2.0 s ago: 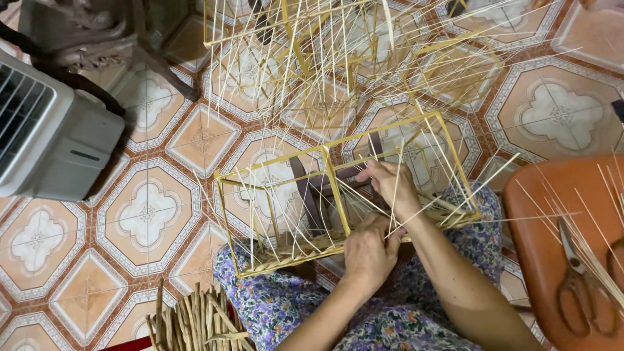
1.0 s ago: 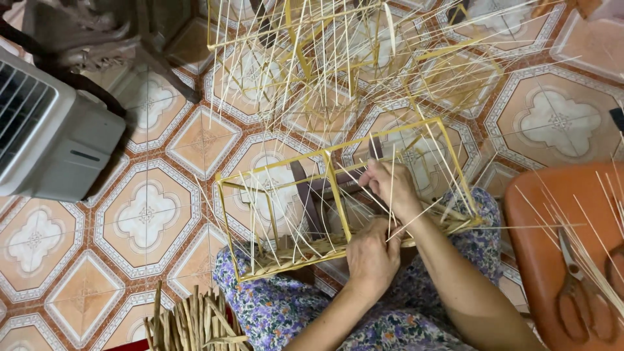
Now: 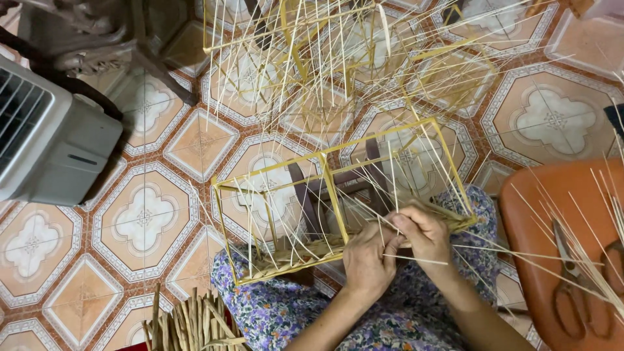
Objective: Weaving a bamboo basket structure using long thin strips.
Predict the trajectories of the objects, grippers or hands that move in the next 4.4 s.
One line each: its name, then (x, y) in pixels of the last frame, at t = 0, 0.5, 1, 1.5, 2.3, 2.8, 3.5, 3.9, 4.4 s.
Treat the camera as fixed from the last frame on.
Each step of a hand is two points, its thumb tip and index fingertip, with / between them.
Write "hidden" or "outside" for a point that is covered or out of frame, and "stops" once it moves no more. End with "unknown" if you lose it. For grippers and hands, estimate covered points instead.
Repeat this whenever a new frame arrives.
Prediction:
left hand: (398, 238)/(394, 235) (392, 229)/(391, 228) (399, 227)/(392, 224) (414, 236)/(410, 231) (409, 218)/(401, 220) (405, 214)/(399, 216) (419, 240)/(420, 232) (418, 246)/(428, 227) (422, 236)/(424, 231)
right hand: (398, 217)/(392, 218) (392, 199)/(385, 190) (400, 203)/(402, 205) (412, 206)/(405, 211) (432, 263)/(420, 251) (418, 207)/(420, 200) (420, 210)/(415, 213) (435, 229)/(427, 235) (436, 228)/(425, 228)

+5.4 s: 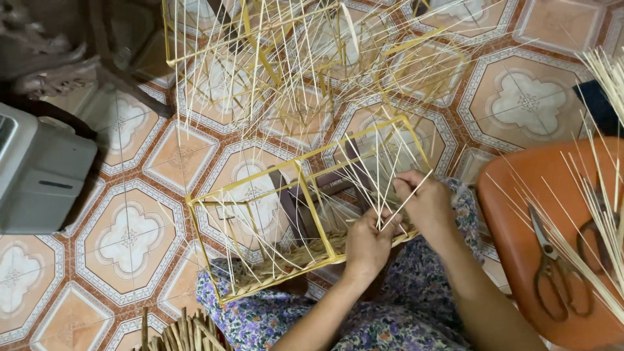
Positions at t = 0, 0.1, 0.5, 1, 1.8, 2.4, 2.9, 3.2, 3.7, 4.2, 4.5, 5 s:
yellow-framed basket with woven base and bamboo strips: (314, 214) (314, 214) (313, 214) (313, 211) (309, 212) (308, 204) (312, 205) (313, 205) (316, 203) (313, 201) stops
left hand: (397, 219)/(393, 220) (403, 218)/(393, 213) (389, 204)/(397, 204) (392, 207)/(400, 207) (417, 225)/(420, 214) (408, 227)/(402, 210) (415, 233)/(411, 225) (418, 238)/(414, 231) (414, 228)/(410, 217) (413, 218)/(408, 215) (402, 196)/(399, 198) (398, 161)/(414, 167)
right hand: (397, 183)/(397, 180) (396, 185)/(395, 183) (476, 217)/(469, 206) (417, 186)/(418, 183) (415, 215)/(408, 205) (425, 216)/(413, 198) (439, 221)/(440, 216) (439, 227)/(441, 219) (436, 222)/(447, 212) (438, 222)/(438, 227) (445, 218)/(433, 221) (449, 226)/(441, 223)

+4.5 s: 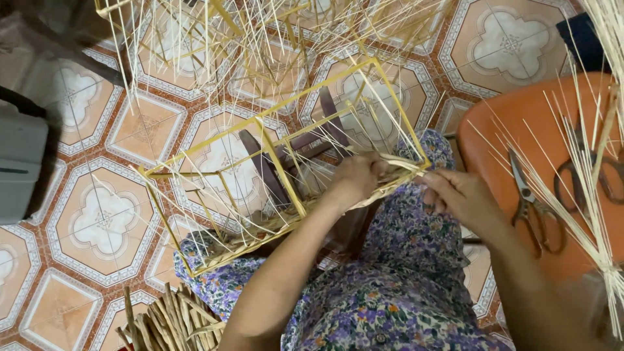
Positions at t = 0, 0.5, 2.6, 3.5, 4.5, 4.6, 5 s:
yellow-framed basket with woven base and bamboo strips: (287, 173) (286, 175) (285, 178) (283, 186) (288, 184) (290, 183) (294, 178)
left hand: (384, 163)/(382, 165) (375, 124)/(392, 130) (236, 275)/(231, 269) (204, 273)/(188, 268) (199, 273)/(199, 257) (196, 272)/(191, 257) (206, 264)/(199, 249)

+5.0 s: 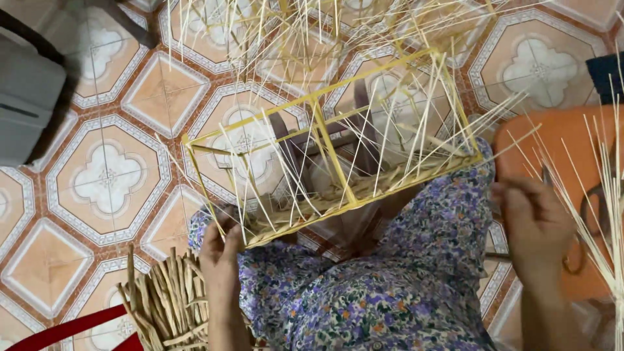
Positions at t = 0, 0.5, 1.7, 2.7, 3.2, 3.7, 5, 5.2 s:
yellow-framed basket with woven base and bamboo strips: (335, 158) (340, 164) (321, 172) (317, 166) (324, 165) (331, 153) (316, 152) (315, 152)
metal scissors with dark handles: (554, 200) (555, 219) (577, 218) (598, 218) (495, 197) (484, 161) (398, 141) (448, 144)
left hand: (235, 230)/(228, 214) (246, 245)/(238, 213) (236, 245)/(223, 230) (237, 236)/(225, 223) (241, 238)/(230, 223) (297, 214)/(303, 203) (355, 106)/(352, 102) (353, 105)/(351, 103)
right hand: (513, 195)/(509, 184) (564, 256)/(577, 247) (581, 245)/(590, 243) (581, 245)/(602, 226) (488, 216)/(501, 182) (486, 178)/(487, 154) (404, 155)/(403, 135) (448, 155)/(444, 137)

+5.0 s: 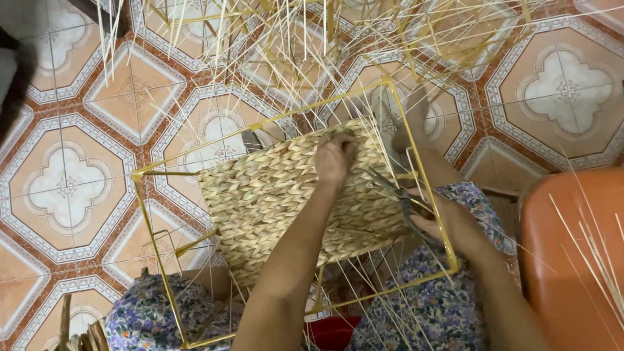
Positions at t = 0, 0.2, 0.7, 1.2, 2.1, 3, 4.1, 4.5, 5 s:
metal scissors with dark handles: (406, 199) (470, 213) (432, 162) (431, 159) (394, 117) (442, 155) (412, 154) (435, 152) (457, 184)
left hand: (355, 143)/(351, 137) (352, 143)/(350, 139) (396, 166)/(395, 166) (446, 235)/(452, 228) (400, 242)/(422, 221) (389, 168)/(398, 141) (370, 136)/(368, 135) (344, 127)/(345, 126) (367, 134)/(366, 127)
right hand: (412, 218)/(412, 190) (469, 227)/(464, 198) (425, 172)/(431, 154) (425, 162)/(430, 149) (393, 136)/(406, 111) (444, 171)/(442, 149) (424, 177)/(423, 149) (442, 179)/(447, 152) (465, 207)/(459, 175)

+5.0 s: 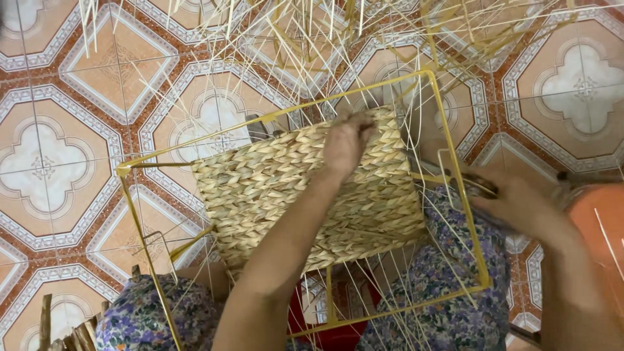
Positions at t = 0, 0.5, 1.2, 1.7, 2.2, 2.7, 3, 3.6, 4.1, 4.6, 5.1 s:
yellow-framed basket with woven base and bamboo strips: (308, 197) (305, 194) (307, 197) (308, 197) (308, 196) (310, 197) (310, 197) (307, 198) (312, 196) (317, 189) (317, 183)
metal scissors with dark handles: (460, 179) (413, 151) (401, 145) (400, 143) (396, 140) (412, 139) (446, 145) (547, 263) (434, 274) (382, 201) (362, 190)
left hand: (370, 126)/(370, 118) (356, 121)/(358, 122) (358, 127)/(355, 122) (358, 127)/(356, 122) (358, 121)/(354, 118) (311, 226)/(316, 228) (284, 257)/(295, 254) (189, 298)/(167, 283) (205, 273)/(194, 260) (294, 199)/(298, 188) (324, 155)/(318, 149)
right hand: (467, 203)/(462, 170) (425, 179)/(427, 145) (413, 167)/(410, 135) (413, 166)/(409, 135) (411, 160)/(404, 133) (425, 167)/(422, 131) (454, 173)/(459, 142) (530, 275)/(553, 264) (441, 303)/(442, 266) (382, 225)/(385, 195) (365, 216)/(374, 181)

